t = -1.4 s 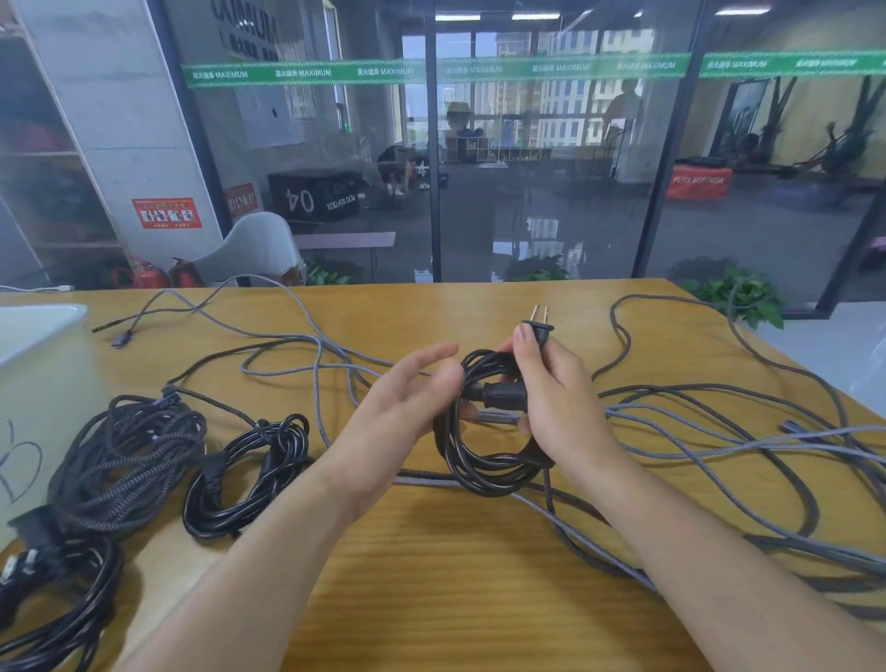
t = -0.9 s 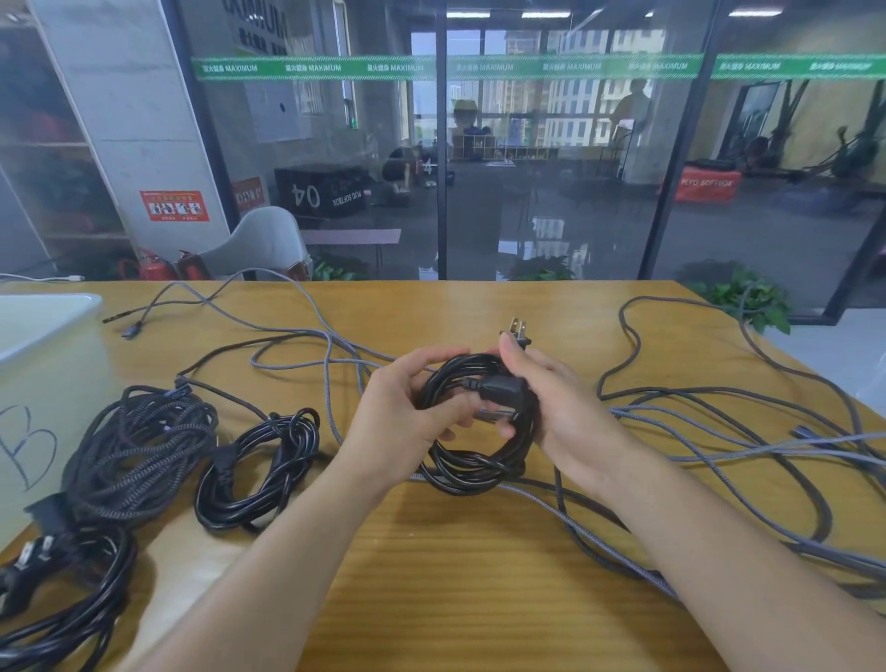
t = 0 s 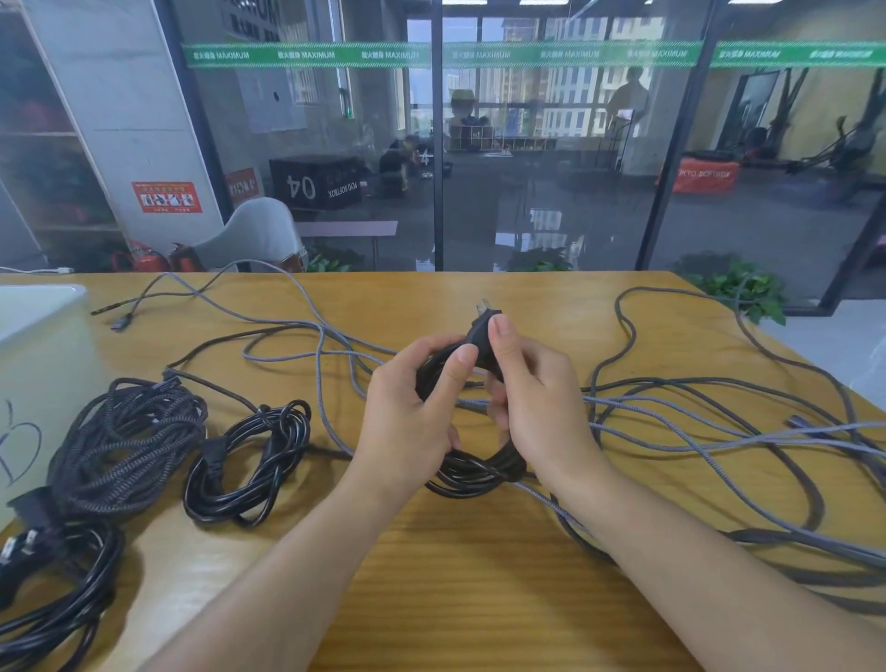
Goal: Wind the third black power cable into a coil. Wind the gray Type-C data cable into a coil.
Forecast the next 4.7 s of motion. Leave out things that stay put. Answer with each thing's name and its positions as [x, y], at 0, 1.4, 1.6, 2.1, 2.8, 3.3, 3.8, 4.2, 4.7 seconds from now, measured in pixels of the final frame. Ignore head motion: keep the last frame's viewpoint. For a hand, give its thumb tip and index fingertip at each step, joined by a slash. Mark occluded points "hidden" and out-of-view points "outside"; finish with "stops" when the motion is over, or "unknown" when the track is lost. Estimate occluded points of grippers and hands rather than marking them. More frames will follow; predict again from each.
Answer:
black power cable: [471, 413] [444, 452] [392, 493] [191, 660] [196, 568] stops
left hand: [467, 347]/[474, 346] [442, 358]/[448, 393] [392, 387]/[389, 400] [224, 509]/[232, 518] [285, 543]/[249, 443] [329, 490]/[289, 402] [427, 402]/[409, 360] [435, 422]/[420, 392] [434, 427]/[417, 383]
right hand: [499, 315]/[478, 381] [466, 333]/[443, 404] [426, 371]/[397, 411] [291, 535]/[287, 517] [378, 476]/[371, 434] [457, 436]/[436, 410] [465, 428]/[447, 422] [481, 410]/[465, 377] [465, 421]/[453, 412]

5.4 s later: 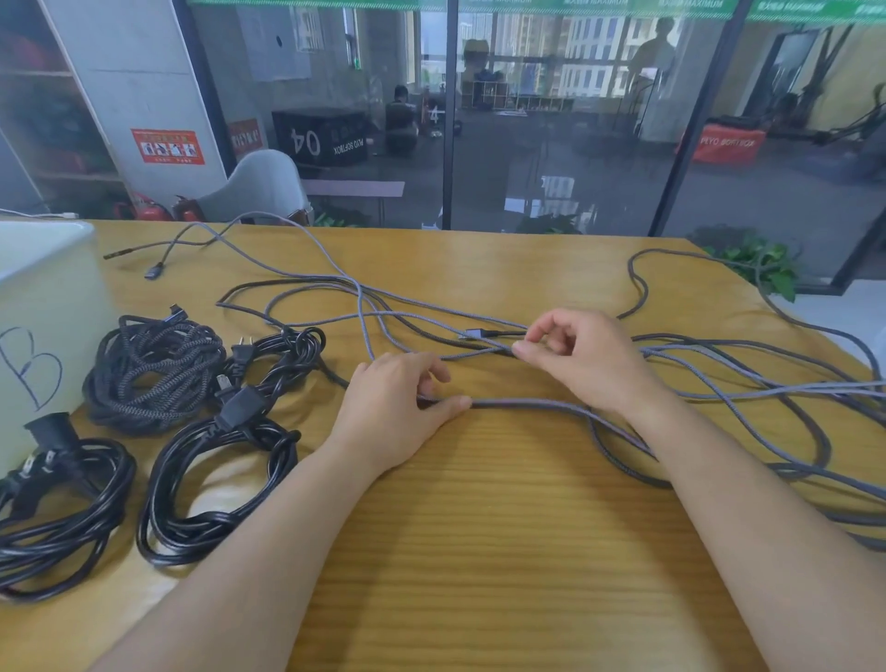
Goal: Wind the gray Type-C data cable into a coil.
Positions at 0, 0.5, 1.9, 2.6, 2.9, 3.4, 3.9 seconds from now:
gray braided Type-C data cable: [509, 403] [480, 372] [554, 354] [555, 390] [601, 381] [615, 390] [503, 346]
left hand: [470, 395]/[447, 380] [456, 372]/[460, 366] [511, 367]/[505, 327] [511, 388]/[498, 375] [501, 363]/[474, 379] [495, 371]/[499, 368] [482, 355]/[485, 356]
right hand: [514, 346]/[527, 349] [481, 380]/[484, 389] [586, 321]/[578, 325] [579, 351]/[582, 328] [613, 412]/[611, 402] [604, 399]/[632, 436] [506, 339]/[506, 351]

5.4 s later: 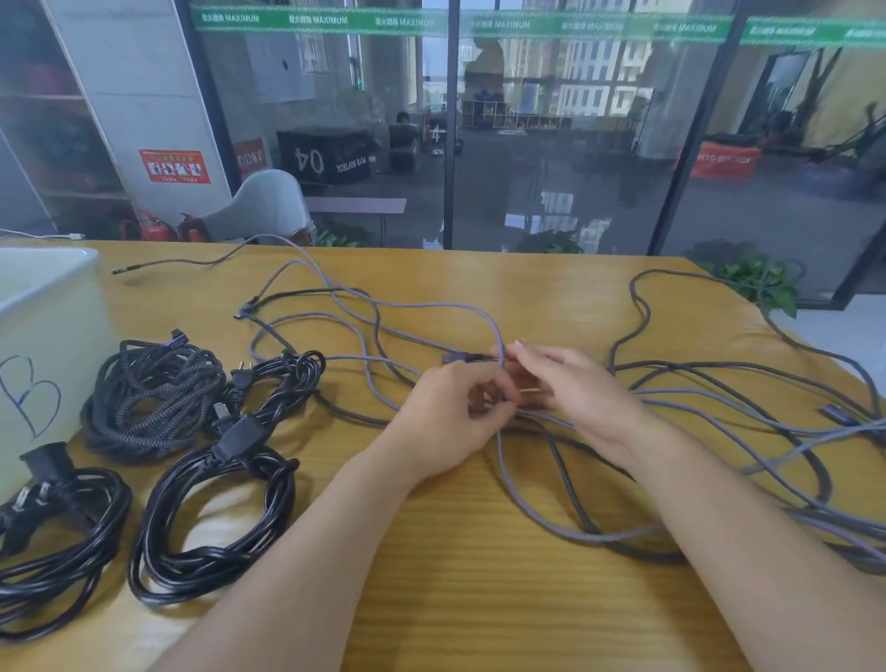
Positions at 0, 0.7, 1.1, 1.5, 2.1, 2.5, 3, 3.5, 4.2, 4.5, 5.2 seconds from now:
gray braided Type-C data cable: [500, 416] [493, 408] [481, 412] [511, 403] [472, 410] [503, 393] [471, 381] [458, 406] [547, 348] [518, 371] [469, 345]
left hand: [511, 406]/[513, 407] [413, 321]/[432, 332] [416, 326]/[439, 332] [518, 413]/[521, 433] [441, 303]/[477, 326] [517, 391]/[528, 421] [441, 300]/[519, 339] [406, 271]/[419, 306] [484, 324]/[532, 360] [489, 324]/[539, 373] [436, 299]/[500, 326]
right hand: [516, 345]/[490, 358] [492, 411]/[492, 416] [490, 381]/[481, 388] [532, 321]/[502, 320] [474, 427]/[466, 457] [540, 317]/[506, 338] [472, 381]/[459, 408] [478, 425]/[497, 457] [547, 330]/[519, 349] [509, 337]/[503, 344] [476, 350]/[458, 380]

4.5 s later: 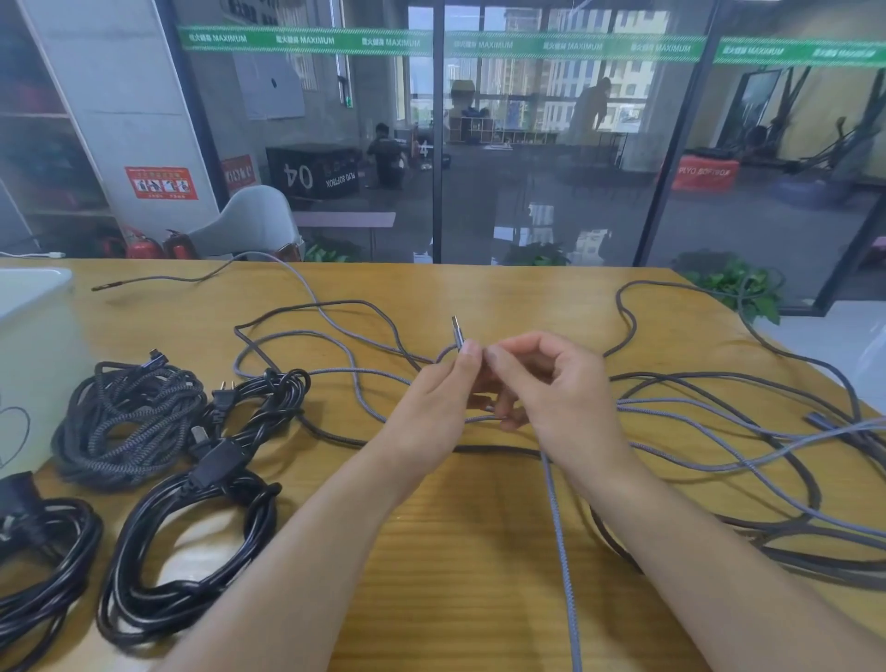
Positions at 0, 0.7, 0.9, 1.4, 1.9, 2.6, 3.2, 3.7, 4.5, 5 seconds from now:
gray braided Type-C data cable: [505, 388] [454, 362] [450, 364] [428, 383] [422, 373] [533, 368] [440, 380] [515, 372] [494, 378] [491, 373]
left hand: [475, 340]/[526, 389] [420, 316]/[486, 342] [424, 311]/[478, 345] [383, 279]/[367, 332] [366, 274]/[342, 331] [488, 350]/[448, 398] [408, 295]/[376, 355] [505, 372]/[468, 421] [547, 379]/[485, 426] [527, 386]/[483, 427]
right hand: [495, 354]/[489, 360] [462, 368]/[444, 399] [452, 370]/[440, 414] [446, 393]/[484, 438] [494, 406]/[513, 446] [537, 355]/[523, 350] [527, 381]/[541, 411] [535, 329]/[538, 360] [507, 346]/[477, 336] [503, 332]/[470, 342]

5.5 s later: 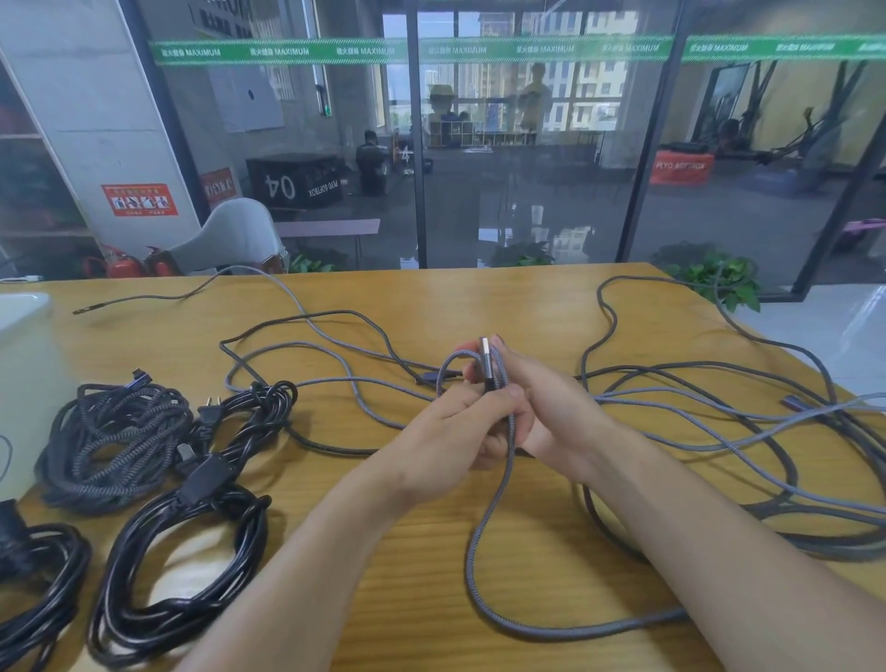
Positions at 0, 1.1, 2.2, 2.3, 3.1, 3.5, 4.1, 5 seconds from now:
gray braided Type-C data cable: [485, 381] [499, 368] [420, 374] [420, 374] [446, 370] [453, 386] [443, 378] [505, 376]
left hand: [514, 385]/[514, 440] [511, 359]/[492, 422] [366, 289]/[375, 356] [365, 287]/[374, 354] [404, 300]/[404, 369] [416, 308]/[410, 376] [401, 306]/[394, 373] [483, 353]/[464, 421]
right hand: [491, 338]/[454, 357] [494, 326]/[465, 358] [524, 362]/[515, 381] [529, 351]/[520, 370] [489, 377]/[476, 391] [506, 394]/[502, 412] [520, 390]/[540, 417] [528, 348]/[499, 360]

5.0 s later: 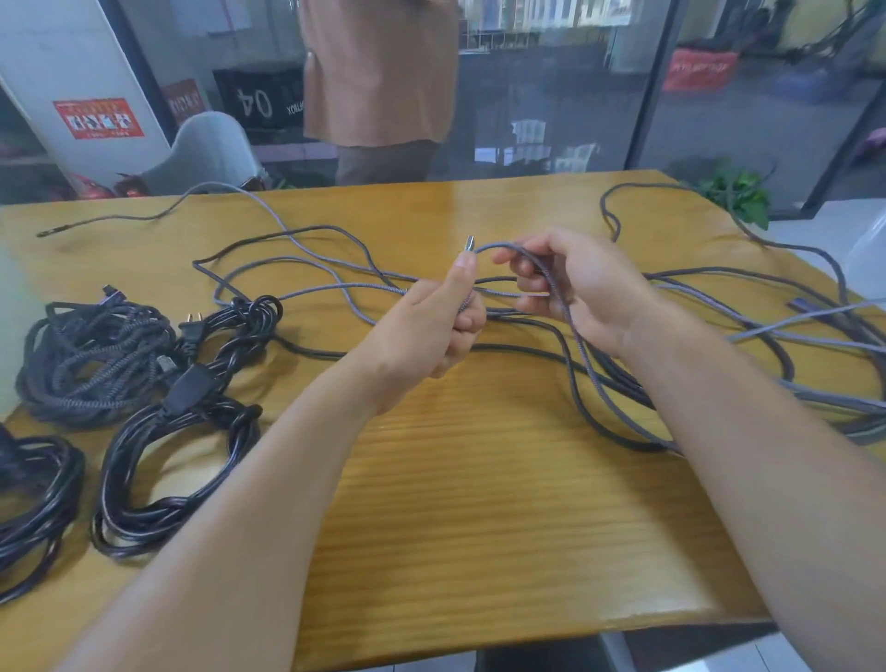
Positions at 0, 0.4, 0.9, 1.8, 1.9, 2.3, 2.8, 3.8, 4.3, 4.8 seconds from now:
gray braided Type-C data cable: [498, 277] [477, 275] [457, 280] [404, 292] [403, 288] [447, 297] [453, 296] [505, 320] [474, 293] [457, 276]
left hand: [474, 249]/[454, 322] [467, 257]/[460, 324] [443, 240]/[445, 310] [402, 225]/[409, 272] [401, 220]/[407, 268] [423, 229]/[401, 278] [431, 231]/[403, 281] [495, 267]/[454, 311] [484, 279]/[458, 321] [472, 265]/[449, 314]
right hand: [524, 249]/[493, 262] [499, 254]/[477, 256] [470, 278]/[472, 257] [417, 356]/[416, 404] [413, 354]/[422, 415] [443, 358]/[490, 395] [543, 304]/[620, 323] [527, 268]/[530, 278] [533, 250]/[506, 240] [483, 263]/[477, 241]

